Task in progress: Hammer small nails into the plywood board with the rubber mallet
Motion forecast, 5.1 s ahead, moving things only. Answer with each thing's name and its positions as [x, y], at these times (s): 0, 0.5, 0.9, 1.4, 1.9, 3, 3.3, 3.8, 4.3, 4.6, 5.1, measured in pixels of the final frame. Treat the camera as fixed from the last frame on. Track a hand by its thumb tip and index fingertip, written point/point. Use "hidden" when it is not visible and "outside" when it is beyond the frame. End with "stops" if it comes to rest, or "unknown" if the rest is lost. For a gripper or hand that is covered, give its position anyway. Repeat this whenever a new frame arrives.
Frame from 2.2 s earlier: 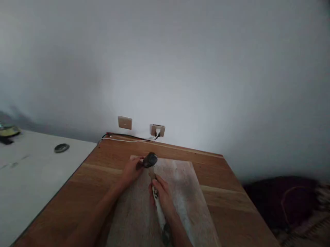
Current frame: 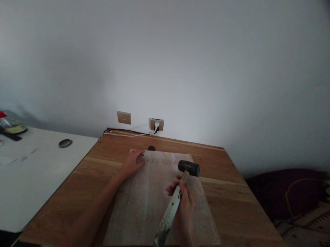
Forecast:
black rubber mallet with white handle: [177, 194] [164, 196] [166, 207] [161, 197] [172, 196] [223, 199] [204, 193] [168, 181] [167, 181] stops
plywood board: [161, 192] [161, 192] [161, 192] [161, 192] [172, 189] [215, 191] [198, 187] [168, 176] [166, 175] [162, 173] [162, 173]
left hand: [142, 160]/[144, 153] [133, 182]/[137, 174] [120, 191]/[124, 182] [117, 191]/[122, 182] [132, 190]/[136, 184] [188, 210]/[191, 200] [169, 197]/[172, 193] [134, 183]/[137, 183] [142, 181]/[143, 174] [142, 172]/[142, 168] [159, 138]/[158, 139]
right hand: [179, 179]/[176, 177] [169, 193]/[165, 188] [165, 220]/[168, 204] [180, 208]/[177, 200] [196, 221]/[193, 209] [267, 241]/[270, 229] [246, 234]/[244, 219] [211, 214]/[209, 204] [208, 202]/[203, 196] [206, 194]/[206, 189] [189, 132]/[189, 129]

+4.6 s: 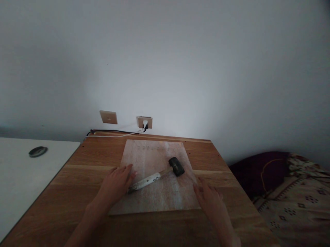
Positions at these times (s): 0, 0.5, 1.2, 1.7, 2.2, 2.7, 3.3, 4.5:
left hand: [132, 173]/[132, 169] [148, 136]/[147, 137] [143, 147]/[146, 147] [142, 147]/[144, 149] [142, 147]/[145, 150] [144, 148]/[145, 150] stops
right hand: [196, 186]/[195, 181] [177, 128]/[178, 125] [168, 143]/[168, 139] [166, 145]/[167, 141] [166, 146]/[167, 141] [166, 146]/[167, 140] [169, 146]/[167, 141] [167, 144]/[165, 143]

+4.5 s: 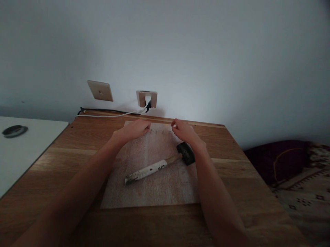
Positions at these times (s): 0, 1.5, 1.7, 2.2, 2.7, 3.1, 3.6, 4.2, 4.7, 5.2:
left hand: [147, 130]/[147, 132] [147, 130]/[145, 132] [146, 131]/[145, 132] [148, 125]/[146, 126] [148, 130]/[150, 134] [150, 131]/[150, 134] [153, 131]/[150, 133] [156, 121]/[156, 122] [148, 114]/[145, 113] [148, 111]/[142, 113]
right hand: [174, 127]/[171, 126] [171, 130]/[169, 132] [171, 131]/[169, 132] [172, 132]/[168, 133] [166, 132]/[167, 133] [164, 132]/[165, 133] [163, 132]/[164, 132] [161, 130]/[160, 131] stops

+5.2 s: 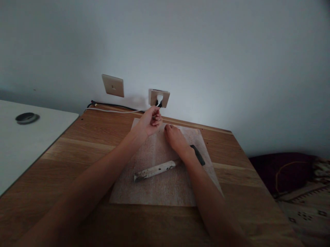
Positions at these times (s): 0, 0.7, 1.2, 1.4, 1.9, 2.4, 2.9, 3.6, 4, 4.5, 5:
bunch of small nails: [155, 119] [156, 120] [158, 126] [159, 127] [164, 129] [168, 135] hidden hidden hidden hidden hidden
left hand: [160, 110]/[154, 111] [160, 113]/[156, 112] [160, 119]/[157, 117] unknown
right hand: [168, 130]/[165, 131] [168, 130]/[165, 131] [175, 118]/[172, 118] [169, 119]/[165, 118] [165, 120]/[161, 119] [167, 117]/[162, 116] [174, 114]/[169, 115] [168, 118]/[165, 119] [168, 119]/[164, 120] stops

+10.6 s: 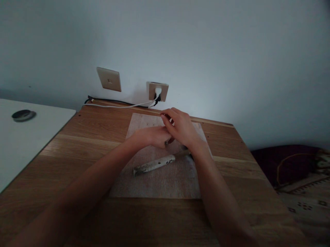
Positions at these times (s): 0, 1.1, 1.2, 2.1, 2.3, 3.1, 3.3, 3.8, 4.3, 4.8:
black rubber mallet with white handle: [170, 159] [170, 159] [170, 159] [180, 157] [181, 150] [182, 149] [181, 151] [139, 157] [82, 159] [78, 160]
plywood board: [164, 152] [164, 152] [164, 152] [164, 152] [164, 152] [169, 152] [167, 153] [125, 156] [76, 159] [75, 155]
bunch of small nails: [167, 143] [163, 139] [162, 141] [161, 145] [161, 145] [161, 145] [161, 145] [126, 147] [77, 143] [80, 133]
left hand: [166, 144]/[171, 144] [160, 139]/[160, 143] [162, 137]/[163, 139] [163, 173]/[161, 166] [171, 168]/[169, 162] [127, 177]/[125, 160] [123, 180]/[122, 160] [52, 167]/[57, 162] outside [31, 157]/[29, 146]
right hand: [162, 116]/[158, 117] [171, 131]/[161, 126] [171, 130]/[160, 124] [206, 161]/[204, 152] [205, 171]/[204, 161] [208, 175]/[205, 166] [208, 177]/[203, 169] [167, 200]/[165, 185] [113, 221]/[115, 192] [85, 210]/[98, 173]

